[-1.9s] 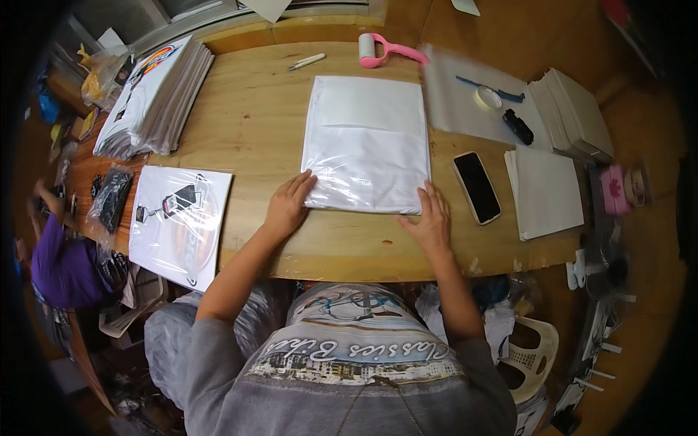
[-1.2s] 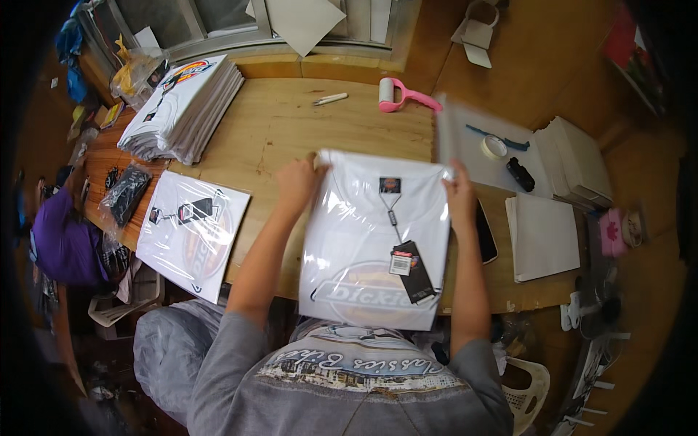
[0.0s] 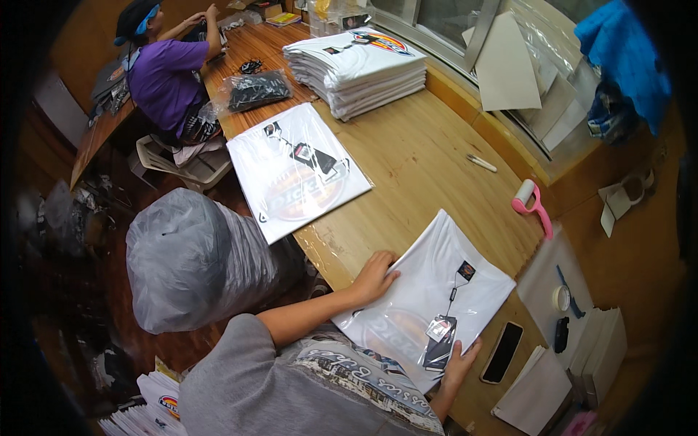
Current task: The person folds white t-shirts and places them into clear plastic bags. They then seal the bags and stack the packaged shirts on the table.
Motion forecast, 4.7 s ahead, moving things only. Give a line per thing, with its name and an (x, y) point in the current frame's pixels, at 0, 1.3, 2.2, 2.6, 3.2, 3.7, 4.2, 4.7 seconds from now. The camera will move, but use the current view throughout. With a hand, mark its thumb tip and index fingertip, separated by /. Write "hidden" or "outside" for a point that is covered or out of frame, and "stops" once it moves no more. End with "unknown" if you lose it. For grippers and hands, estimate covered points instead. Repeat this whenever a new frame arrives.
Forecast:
white t-shirt in clear bag: (431, 303) (302, 169) stops
folded white t-shirt with logo: (354, 52) (357, 57) (440, 174) (434, 278) (436, 286) stops
sheet of white tissue paper: (534, 392) (534, 392) (534, 392) (534, 392) (537, 397) (538, 398) (532, 251) (488, 226)
left hand: (397, 273)/(393, 255) (313, 51)/(301, 52) (342, 188)/(346, 172) (345, 296)/(355, 277) (442, 272)/(456, 237) (446, 275)/(453, 240) (467, 304)/(474, 294) (446, 264)/(452, 248)
right hand: (457, 343)/(470, 334) (377, 76)/(373, 82) (448, 261)/(460, 242) (469, 368)/(471, 363) (509, 378)/(518, 383) (515, 383)/(516, 386) (466, 288)/(471, 281) (453, 291)/(453, 279)

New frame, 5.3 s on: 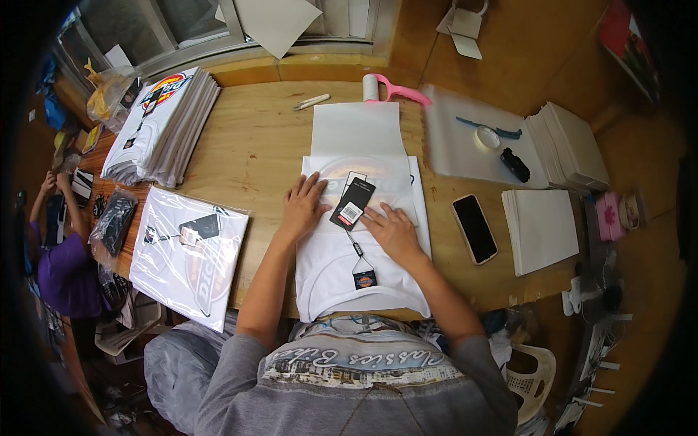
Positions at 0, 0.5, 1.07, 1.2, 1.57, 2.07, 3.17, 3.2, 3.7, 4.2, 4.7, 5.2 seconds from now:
sheet of white tissue paper: (358, 161) (357, 162) (356, 156) (355, 155) (356, 153) (356, 168) (364, 194) (363, 195) (359, 188) stops
black smartphone: (474, 229) (469, 219) (361, 210) (364, 224) stops
left hand: (329, 208)/(323, 182) (323, 224)/(323, 183) (314, 227)/(321, 185) (323, 200)/(325, 175) (343, 168)/(345, 157) (324, 172)/(321, 160) (309, 243)/(300, 233) (310, 241)/(302, 231) (300, 257)/(289, 231) (310, 306)/(288, 275) (282, 303)/(255, 271) (268, 299)/(248, 273)
right hand: (378, 229)/(369, 213) (466, 243)/(481, 208) (379, 225)/(366, 195) (379, 194)/(371, 179) (368, 173)/(365, 157) (394, 174)/(392, 165) (422, 233)/(431, 213) (422, 233)/(432, 212) (423, 244)/(437, 218) (424, 295)/(442, 260) (446, 159)/(454, 157) (463, 139)/(460, 141)

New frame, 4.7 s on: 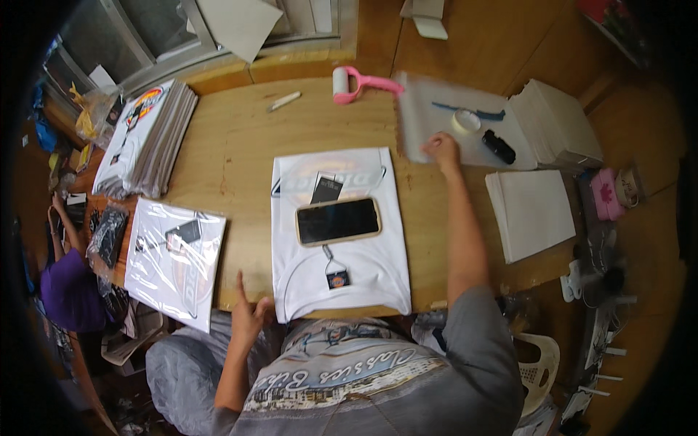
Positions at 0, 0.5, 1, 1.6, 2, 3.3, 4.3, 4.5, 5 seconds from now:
black smartphone: (338, 221) (338, 221) (338, 221) (338, 221) (338, 221) (338, 221) (400, 208) (460, 210) (462, 214)
clear plastic bag: (458, 125) (446, 125) (469, 118) (299, 181) (260, 146) (323, 103) (329, 139) (329, 141) (322, 150)
left hand: (264, 302)/(236, 271) (249, 298)/(229, 274) (388, 186)/(380, 149) (214, 40)/(224, 27) (162, 97)/(171, 37) (275, 159)/(272, 157) (278, 201)/(275, 198) (275, 195)/(275, 198) (268, 206)/(270, 214)
right hand: (424, 146)/(432, 144) (442, 126)/(439, 128) (417, 113)/(417, 114) (378, 153)/(371, 126) (408, 75)/(379, 83) (390, 146)/(393, 143) (399, 233)/(405, 198) (447, 214)/(458, 195) (397, 196)/(396, 192)

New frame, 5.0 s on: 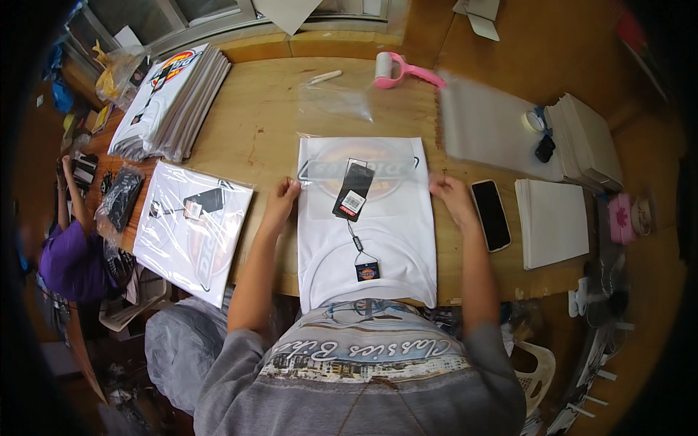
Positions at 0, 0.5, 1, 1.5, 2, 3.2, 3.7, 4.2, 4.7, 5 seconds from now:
folded white t-shirt with logo: (365, 220) (366, 224) (368, 221) (398, 209) (400, 122) (383, 164) (383, 164) (385, 166) stops
sheet of white tissue paper: (363, 179) (366, 182) (328, 218) (356, 250) hidden (384, 118) (384, 118) (387, 124) stops
clear plastic bag: (362, 131) (366, 224) (374, 223) (405, 208) (401, 126) (380, 166) (386, 175) stops
left hand: (298, 182)/(300, 190) (301, 308)/(299, 312) (411, 211)/(422, 202) (416, 128)/(421, 103) (305, 104)/(312, 98) (315, 231)/(305, 216) (304, 249)/(313, 241) (316, 249)/(314, 241) (313, 201)/(309, 203) (314, 201)/(311, 195)
right hand: (430, 187)/(430, 184) (432, 309)/(435, 309) (441, 304)/(445, 286) (478, 230)/(486, 210) (508, 144)/(504, 140) (349, 273)/(355, 271) (500, 301)/(501, 288) (447, 263)/(441, 255) (450, 207)/(450, 207) (453, 209)/(455, 208)

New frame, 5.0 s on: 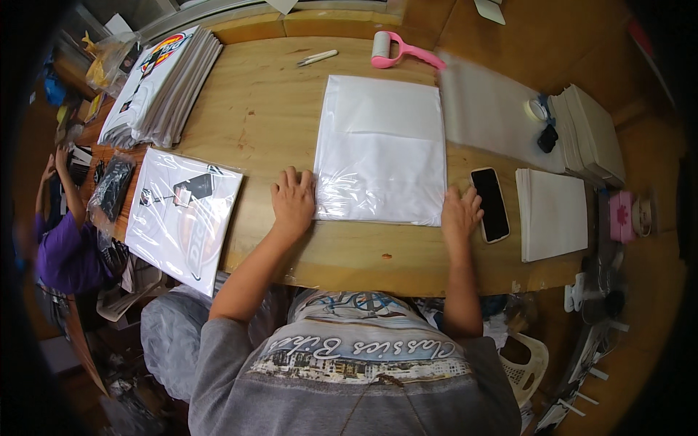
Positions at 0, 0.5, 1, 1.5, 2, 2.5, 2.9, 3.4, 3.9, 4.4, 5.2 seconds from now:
folded white t-shirt with logo: (382, 153) (381, 150) (392, 143) (378, 212) (381, 200) (391, 202) (309, 157) (238, 126) (251, 188) (255, 175) (287, 74)
sheet of white tissue paper: (389, 107) (389, 107) (387, 111) (376, 252) (375, 246) (394, 242) (336, 219) (208, 159) (222, 198) (220, 198) (258, 76)
clear plastic bag: (382, 153) (381, 149) (393, 140) (379, 210) (381, 202) (393, 200) (321, 153) (250, 123) (257, 188) (259, 176) (288, 74)
stack of bagged white t-shirts: (184, 219) (184, 219) (184, 219) (184, 219) (184, 219) (184, 219) (192, 215) (180, 232) (231, 195) (254, 182) (281, 82)
white thread snips: (317, 58) (317, 58) (317, 58) (317, 58) (317, 58) (317, 58) (317, 58) (317, 58) (317, 58) (319, 62) (378, 82)
pink lint roller: (398, 50) (398, 50) (398, 50) (398, 50) (398, 50) (398, 50) (398, 50) (398, 50) (398, 50) (398, 50) (411, 62)
left hand: (306, 184)/(304, 178) (334, 219)/(329, 186) (315, 169)/(314, 152) (340, 144)/(317, 131) (385, 169)/(379, 142) (200, 212)/(173, 214) (170, 246)/(169, 251) (151, 256)/(159, 254) (178, 216)/(163, 202) (201, 213)/(195, 203) (226, 68)/(213, 55)
right hand: (451, 195)/(453, 194) (376, 222)/(393, 193) (466, 204)/(481, 185) (435, 152)/(452, 135) (394, 159)/(408, 138) (445, 202)/(456, 188) (298, 148)/(310, 89) (245, 196)/(251, 177) (301, 151)/(311, 147) (334, 65)/(327, 57) (396, 92)/(404, 78)

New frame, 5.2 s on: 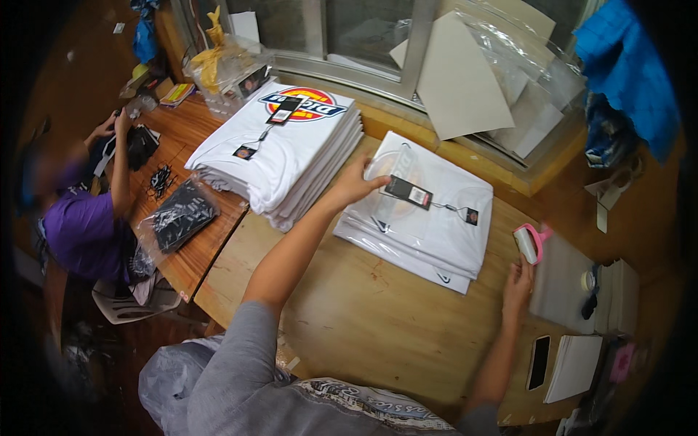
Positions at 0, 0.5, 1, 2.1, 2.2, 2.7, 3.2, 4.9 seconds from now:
stack of folded white t-shirts: (278, 149) (273, 152) (276, 153) (266, 242) (259, 267) (252, 330) (271, 260) (280, 315)
white thread snips: (499, 248) (524, 275) stops
left hand: (379, 179)/(363, 150) (186, 150)/(208, 157) (198, 164)/(215, 170) (186, 305)/(195, 291) (180, 335)/(185, 320) (154, 356)/(161, 342) (176, 293)/(186, 284) (202, 322)/(178, 291)
right hand: (513, 266)/(521, 255) (307, 191)/(313, 200) (299, 192)/(315, 194) (330, 289)/(319, 280) (319, 320)/(305, 307) (299, 408)/(313, 373) (376, 316)/(385, 296) (339, 377)/(326, 334)

